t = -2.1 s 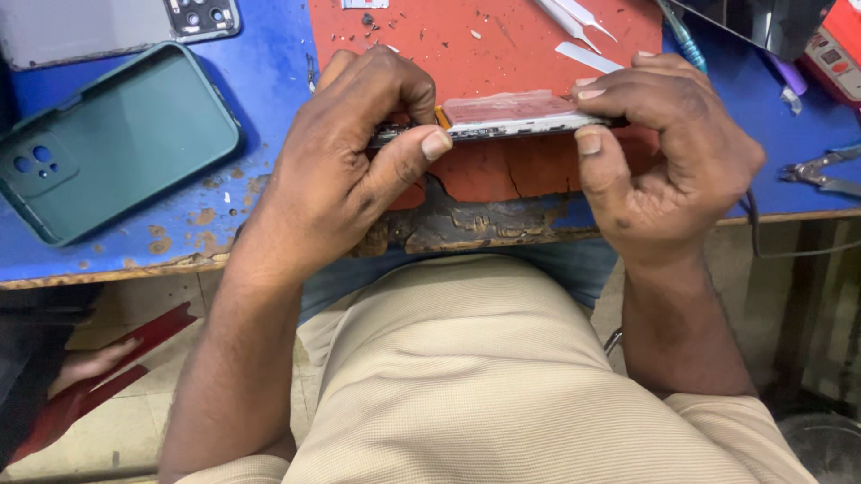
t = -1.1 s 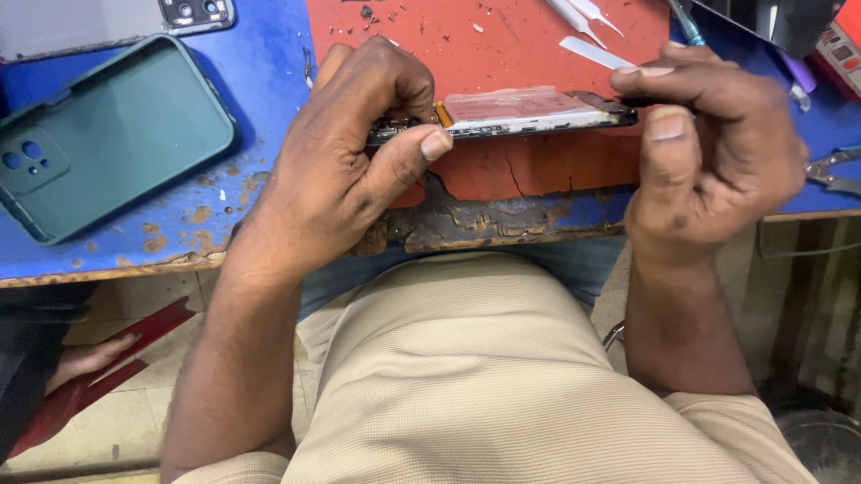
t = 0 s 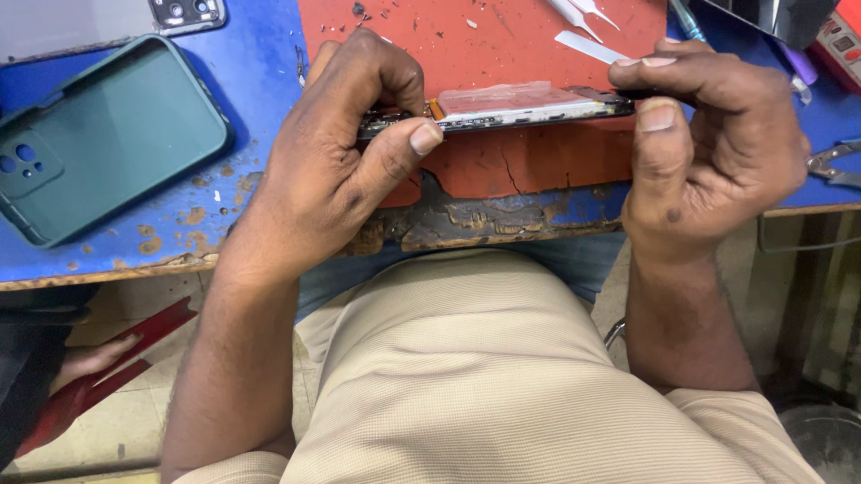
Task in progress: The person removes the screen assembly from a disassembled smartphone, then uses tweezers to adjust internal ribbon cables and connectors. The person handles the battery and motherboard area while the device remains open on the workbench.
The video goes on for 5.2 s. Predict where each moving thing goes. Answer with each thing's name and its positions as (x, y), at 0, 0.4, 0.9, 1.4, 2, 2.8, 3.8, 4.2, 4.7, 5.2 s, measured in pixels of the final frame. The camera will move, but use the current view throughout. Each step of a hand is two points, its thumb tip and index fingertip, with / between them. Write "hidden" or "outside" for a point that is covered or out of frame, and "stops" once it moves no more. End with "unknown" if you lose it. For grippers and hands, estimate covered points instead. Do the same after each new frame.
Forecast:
opened smartphone with exposed battery: (495, 112) (495, 112) (496, 114) (496, 113) (495, 113) (484, 128) (481, 152) (482, 148) (482, 148) (474, 148)
black charging cable: (659, 95) (658, 96) (651, 97) (646, 97) (642, 97) (734, 170) stops
left hand: (436, 130)/(404, 116) (440, 131)/(407, 117) (439, 133)/(408, 121) (440, 132)/(409, 123) (440, 132)/(409, 123) (441, 166)/(405, 125) (446, 218)/(410, 103) (457, 219)/(414, 89) (463, 221)/(425, 82) (460, 215)/(415, 86)
right hand: (654, 94)/(666, 71) (650, 97)/(662, 69) (643, 98)/(653, 74) (638, 98)/(652, 72) (632, 96)/(644, 77) (527, 145)/(559, 121) (484, 213)/(482, 156) (487, 210)/(460, 156) (481, 191)/(463, 162) (466, 207)/(455, 169)

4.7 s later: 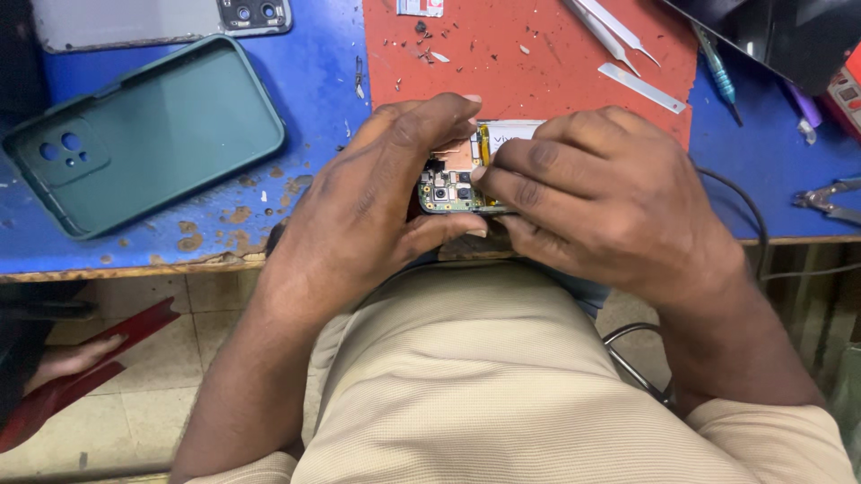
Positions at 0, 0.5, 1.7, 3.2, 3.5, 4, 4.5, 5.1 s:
opened smartphone with exposed battery: (511, 164) (505, 164) (531, 130) (531, 127) (519, 127) (512, 131) (519, 131) (523, 126)
black charging cable: (747, 198) (747, 198) hidden hidden hidden (791, 274) (768, 269) (689, 133)
left hand: (486, 233)/(466, 99) (483, 227)/(454, 101) (475, 136)/(448, 133) (471, 122)/(447, 123) (458, 122)/(439, 121) (449, 125)/(430, 126) (458, 129)/(439, 118) (461, 124)/(435, 124)
right hand: (504, 205)/(492, 177) (491, 219)/(486, 183) (628, 147)/(630, 119) (670, 134)/(676, 114) (652, 134)/(660, 114) (644, 137)/(638, 122) (670, 145)/(638, 116) (729, 132)/(734, 120)

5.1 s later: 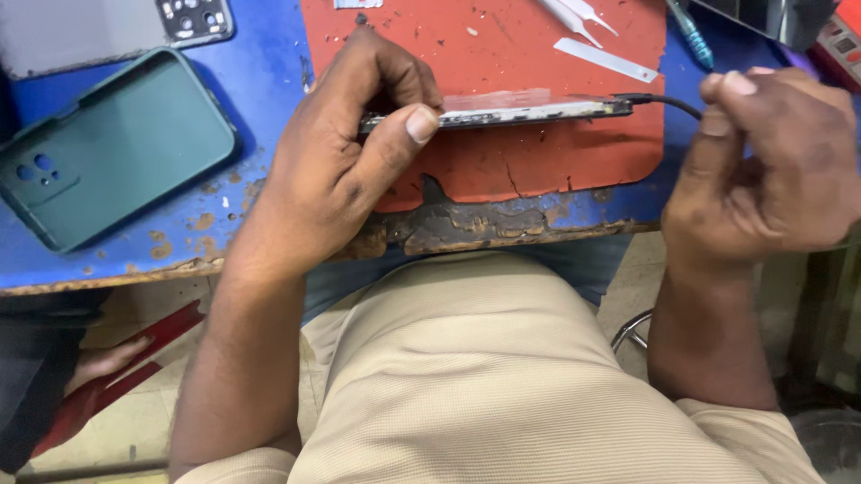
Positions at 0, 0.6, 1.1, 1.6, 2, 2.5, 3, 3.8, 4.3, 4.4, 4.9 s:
black charging cable: (679, 105) (674, 105) (673, 106) (669, 104) (668, 105) (665, 104) (663, 102) (661, 102) stops
right hand: (726, 100)/(728, 86) (714, 102)/(710, 89) (709, 115)/(702, 95) (708, 112)/(699, 96) (704, 111)/(697, 96) (696, 116)/(692, 96) (688, 120)/(690, 94) (686, 122)/(685, 96) (684, 118)/(683, 95) stops

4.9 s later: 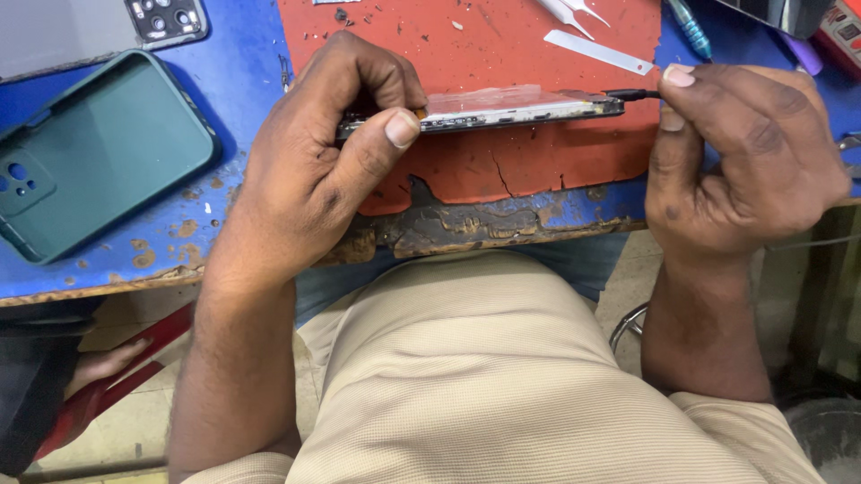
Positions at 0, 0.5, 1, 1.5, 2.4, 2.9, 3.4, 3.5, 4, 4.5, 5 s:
opened smartphone with exposed battery: (480, 112) (477, 148) (483, 95) (486, 87) (500, 114) (493, 161) (484, 155) (482, 151) (486, 148) (468, 159) (471, 155)
black charging cable: (651, 94) (643, 131) (656, 85) (651, 78) (755, 239) hidden hidden hidden hidden (638, 75) (715, 119)
left hand: (411, 118)/(393, 108) (432, 214)/(399, 146) (417, 96)/(398, 99) (414, 78)/(393, 95) (411, 114)/(408, 104) (454, 198)/(446, 143) (449, 187)/(435, 113) (451, 183)/(435, 112) (453, 181)/(437, 108) (429, 192)/(405, 106) (337, 163)/(325, 159)
right hand: (677, 112)/(676, 85) (678, 116)/(676, 96) (691, 101)/(680, 83) (683, 94)/(677, 76) (613, 98)/(621, 86) (556, 119)/(554, 92) (558, 124)/(553, 94) (559, 121)/(555, 93) (563, 113)/(572, 87) (617, 94)/(630, 72) (495, 135)/(458, 122)

